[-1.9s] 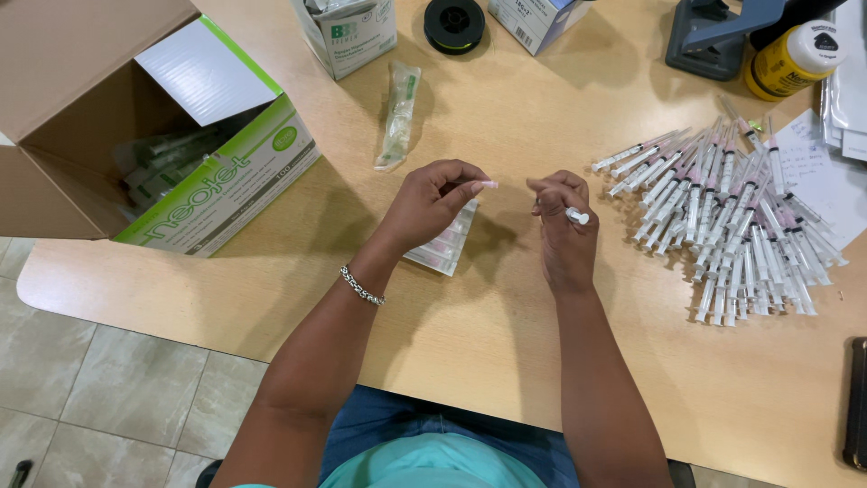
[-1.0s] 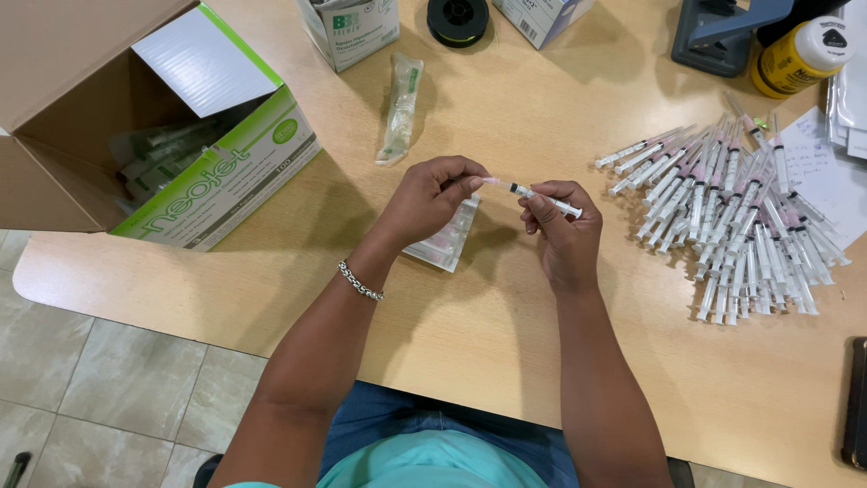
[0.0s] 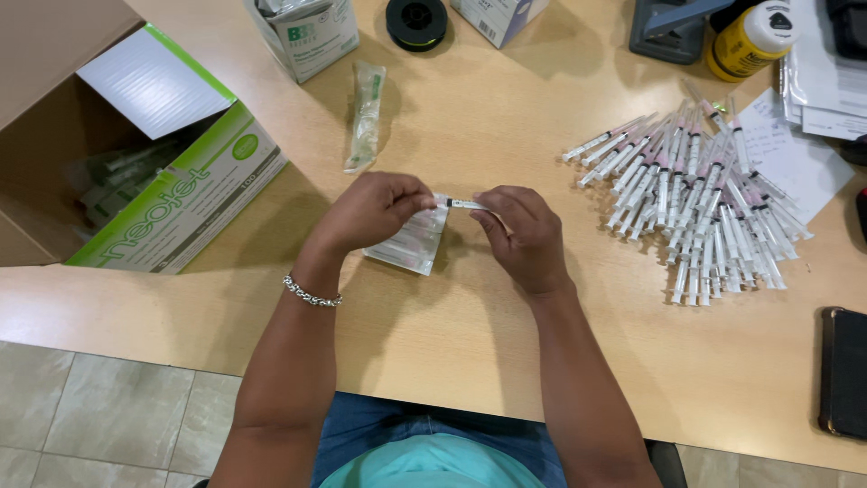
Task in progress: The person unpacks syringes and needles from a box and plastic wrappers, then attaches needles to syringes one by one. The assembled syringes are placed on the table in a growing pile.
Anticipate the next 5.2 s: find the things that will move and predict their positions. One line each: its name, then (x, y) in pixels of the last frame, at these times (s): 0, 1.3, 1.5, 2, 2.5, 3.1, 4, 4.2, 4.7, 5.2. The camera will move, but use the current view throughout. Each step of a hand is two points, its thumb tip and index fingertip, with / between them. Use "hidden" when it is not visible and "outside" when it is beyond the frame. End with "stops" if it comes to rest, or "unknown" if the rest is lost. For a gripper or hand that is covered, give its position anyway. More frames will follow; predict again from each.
clear plastic syringe: (474, 205) (497, 221) (487, 215) (548, 178) stops
capped pink needle: (433, 201) (448, 203) (451, 203) (534, 135) stops
strip of needle blister packs: (410, 240) (410, 240) (410, 240) (404, 237) (432, 239) (445, 231) (455, 212) (460, 211) (461, 214) (458, 230)
left hand: (431, 202)/(437, 207) (453, 205)/(458, 203) (453, 205)/(457, 191) (417, 218)/(380, 186) (448, 209)/(440, 202) (462, 205)/(455, 205) (465, 191)/(458, 188) (473, 204)/(467, 201) (465, 196)/(456, 197) (468, 209)/(458, 206)
right hand: (473, 208)/(478, 199) (498, 212)/(481, 226) (491, 210)/(475, 205) (535, 198)/(539, 172) (471, 213)/(470, 232) (478, 199)/(484, 236) (474, 203)/(475, 222) (483, 196)/(480, 227) (479, 197)/(486, 227) (500, 187)/(496, 206)

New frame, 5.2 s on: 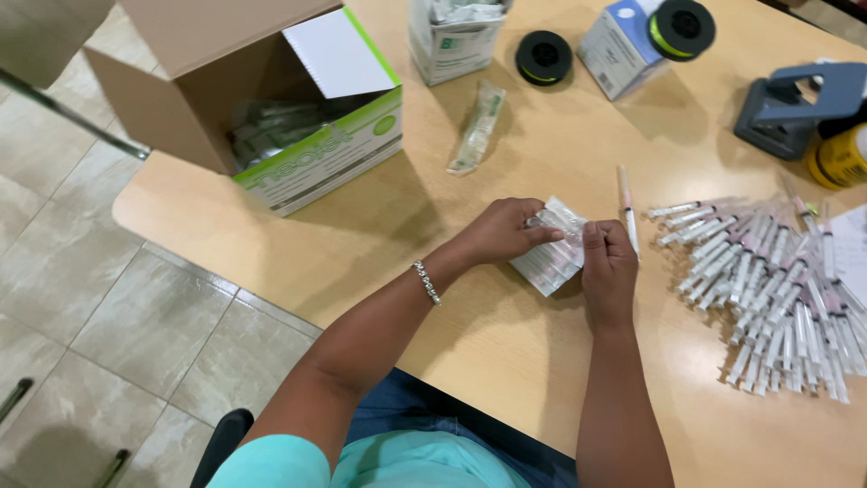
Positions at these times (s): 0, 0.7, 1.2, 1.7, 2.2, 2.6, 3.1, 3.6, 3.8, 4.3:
strip of needle blister packs: (551, 248) (547, 238) (543, 245) (542, 247) (519, 207) stops
capped pink needle: hidden hidden hidden hidden (574, 215) (569, 217) (569, 220) (580, 222) (605, 209) (605, 209)
clear plastic syringe: hidden hidden hidden hidden hidden hidden hidden (325, 61) (546, 175) (585, 227)
clear syringe wrapper with green print: hidden hidden hidden hidden hidden hidden hidden (337, 63) (560, 179) (596, 228)
left hand: (558, 234)/(546, 229) (555, 211)/(555, 215) (552, 219)/(550, 223) (550, 222)/(555, 224) (493, 179)/(508, 128) (252, 119)/(265, 118) (271, 124)/(283, 137) (272, 68)/(257, 89) (478, 194)/(491, 182) (545, 231)/(543, 236)
right hand: (593, 222)/(583, 238) (590, 227)/(583, 219) (586, 229)/(581, 221) (575, 230)/(574, 220) (587, 228)/(589, 223) (577, 235)/(573, 227) (578, 239)/(571, 230) (590, 229)/(583, 229) (622, 233)/(613, 212) (637, 224)/(633, 220)

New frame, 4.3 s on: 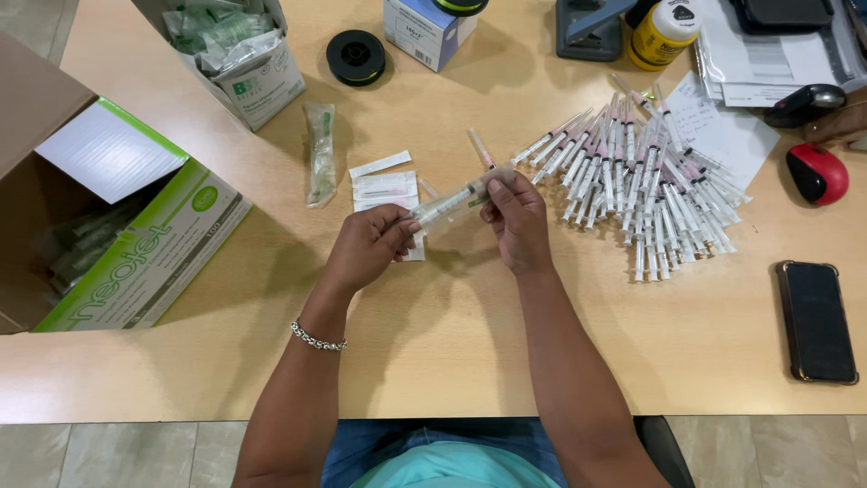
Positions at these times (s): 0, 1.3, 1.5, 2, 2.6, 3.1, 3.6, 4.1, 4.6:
clear plastic syringe: (448, 205) (434, 225) (435, 220) (452, 210) (445, 209) (458, 221) (465, 216) (478, 195) (393, 202)
clear syringe wrapper with green print: (458, 201) (434, 230) (431, 232) (456, 214) (442, 218) (456, 237) (454, 231) (366, 199) (331, 209)
left hand: (414, 224)/(416, 229) (416, 232)/(428, 214) (417, 235)/(427, 206) (427, 221)/(435, 206) (402, 207)/(413, 210) (434, 234)/(435, 242) (437, 232)/(441, 233) (365, 197)/(344, 191) (402, 215)/(399, 205)
right hand: (491, 181)/(488, 179) (440, 225)/(457, 243) (431, 231)/(452, 251) (484, 199)/(470, 213) (489, 191)/(488, 193) (485, 191)/(487, 191) (486, 192)/(469, 200) (490, 185)/(499, 181) (447, 201)/(440, 188)

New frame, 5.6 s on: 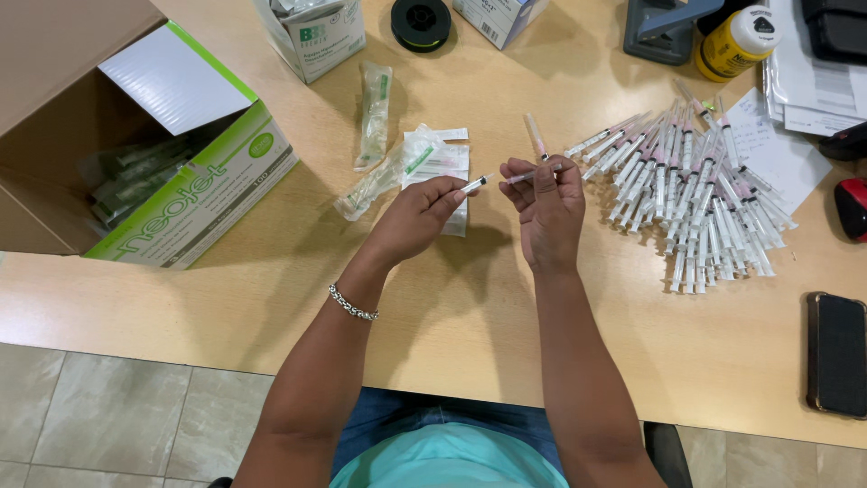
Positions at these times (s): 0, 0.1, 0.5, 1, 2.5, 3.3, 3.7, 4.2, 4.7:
capped pink needle: (530, 174) (522, 177) (531, 183) (528, 185) (539, 178) (542, 181) (567, 171) (581, 129) (591, 75)
clear plastic syringe: (466, 188) (471, 194) (475, 201) (478, 204) (485, 205) (486, 205) (514, 209) (516, 183) hidden
left hand: (460, 191)/(474, 192) (461, 193)/(479, 198) (478, 196)/(486, 212) (478, 199)/(489, 215) (480, 215)/(475, 207) (483, 213)/(483, 217) (495, 228)/(511, 206) (496, 218)/(504, 208) (470, 198)/(475, 197)
right hand: (546, 166)/(546, 167) (541, 168)/(542, 169) (548, 171)/(548, 174) (541, 174)/(542, 176) (507, 182)/(513, 184) (506, 185)/(511, 185) (555, 171)/(546, 168) (526, 176)/(512, 167) (545, 110)/(552, 101)

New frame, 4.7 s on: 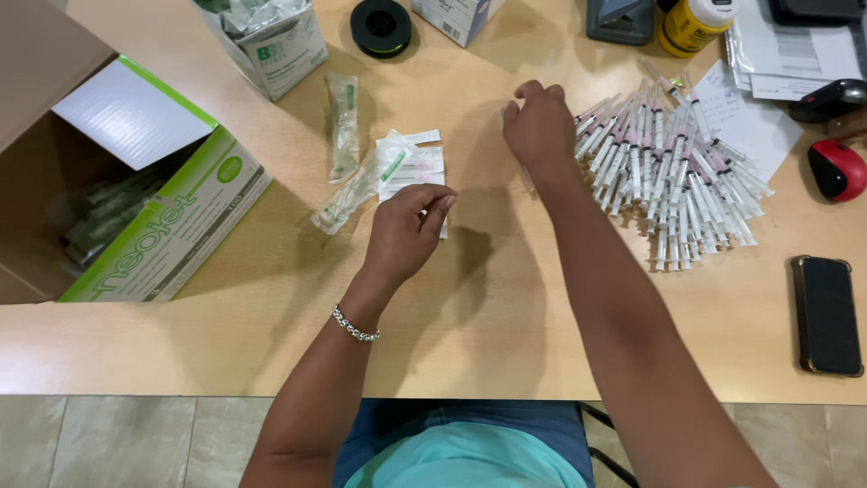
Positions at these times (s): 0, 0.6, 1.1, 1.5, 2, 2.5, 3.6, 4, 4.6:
clear plastic syringe: (522, 176) (521, 180) (571, 148) stops
capped pink needle: (505, 130) (504, 130) (581, 106) stops
strip of needle blister packs: (415, 179) (415, 179) (415, 179) (412, 198) (429, 226) (431, 212) (429, 219) (427, 206) (404, 201)
empty clear syringe wrapper: (343, 126) (343, 126) (343, 126) (322, 111) (302, 101) stops
clear syringe wrapper with green print: (363, 184) (363, 184) (360, 164) (326, 151) (314, 159) stops
left hand: (447, 201)/(452, 199) (361, 160)/(365, 158) (398, 196)/(394, 177) (407, 205)/(374, 160) (426, 212)/(391, 167) (430, 186)/(430, 190) (427, 184)/(423, 195) (415, 172)/(415, 183) (390, 172)/(346, 149)
right hand: (514, 105)/(520, 95) (508, 146)/(531, 146) (468, 149)/(491, 148) (433, 173)/(438, 170) (447, 203)/(455, 190) (469, 176)/(472, 174) (443, 188)/(455, 219) (458, 175)/(448, 173) (468, 173)/(474, 164)

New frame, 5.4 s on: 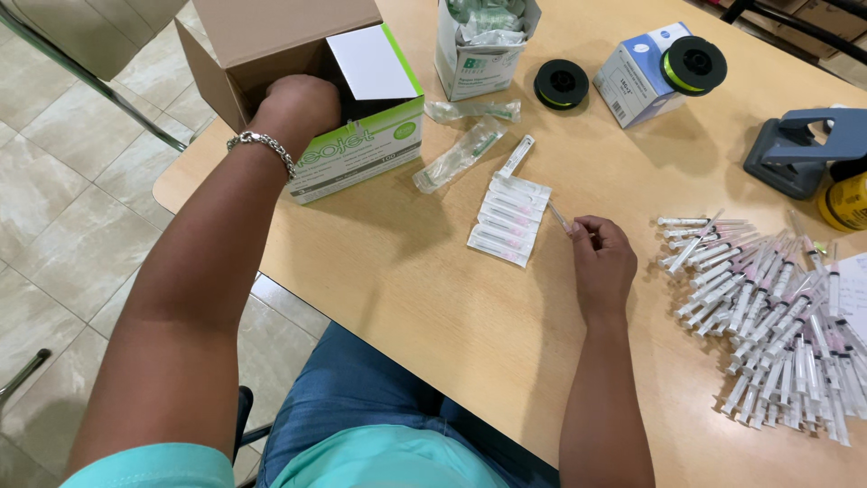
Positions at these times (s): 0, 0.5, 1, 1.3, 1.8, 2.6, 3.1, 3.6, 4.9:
capped pink needle: (561, 221) (562, 219) (565, 220) (565, 218) (565, 215) (565, 215) (565, 215) (565, 215) (608, 227)
clear plastic syringe: hidden hidden hidden (570, 209) (565, 233) (567, 221) (567, 223) (496, 161) (545, 232)
clear syringe wrapper with green print: hidden hidden (331, 38) (576, 182) (557, 227) (565, 240) (535, 237) (610, 196) (590, 145)
left hand: (318, 115)/(319, 125) (284, 102)/(287, 113) (314, 43)/(314, 45) (568, 200)/(566, 195) (550, 229)/(553, 174) (557, 247)/(532, 250) (539, 208)/(546, 191) (477, 142)/(490, 151) (551, 237)/(562, 228)
right hand: (574, 226)/(573, 226) (575, 227)/(573, 228) (590, 218)/(585, 219) (588, 236)/(581, 218) (571, 239)/(578, 235) (578, 233)/(578, 224) (574, 232)/(578, 228) (638, 231)/(639, 224) (617, 224)/(607, 222)

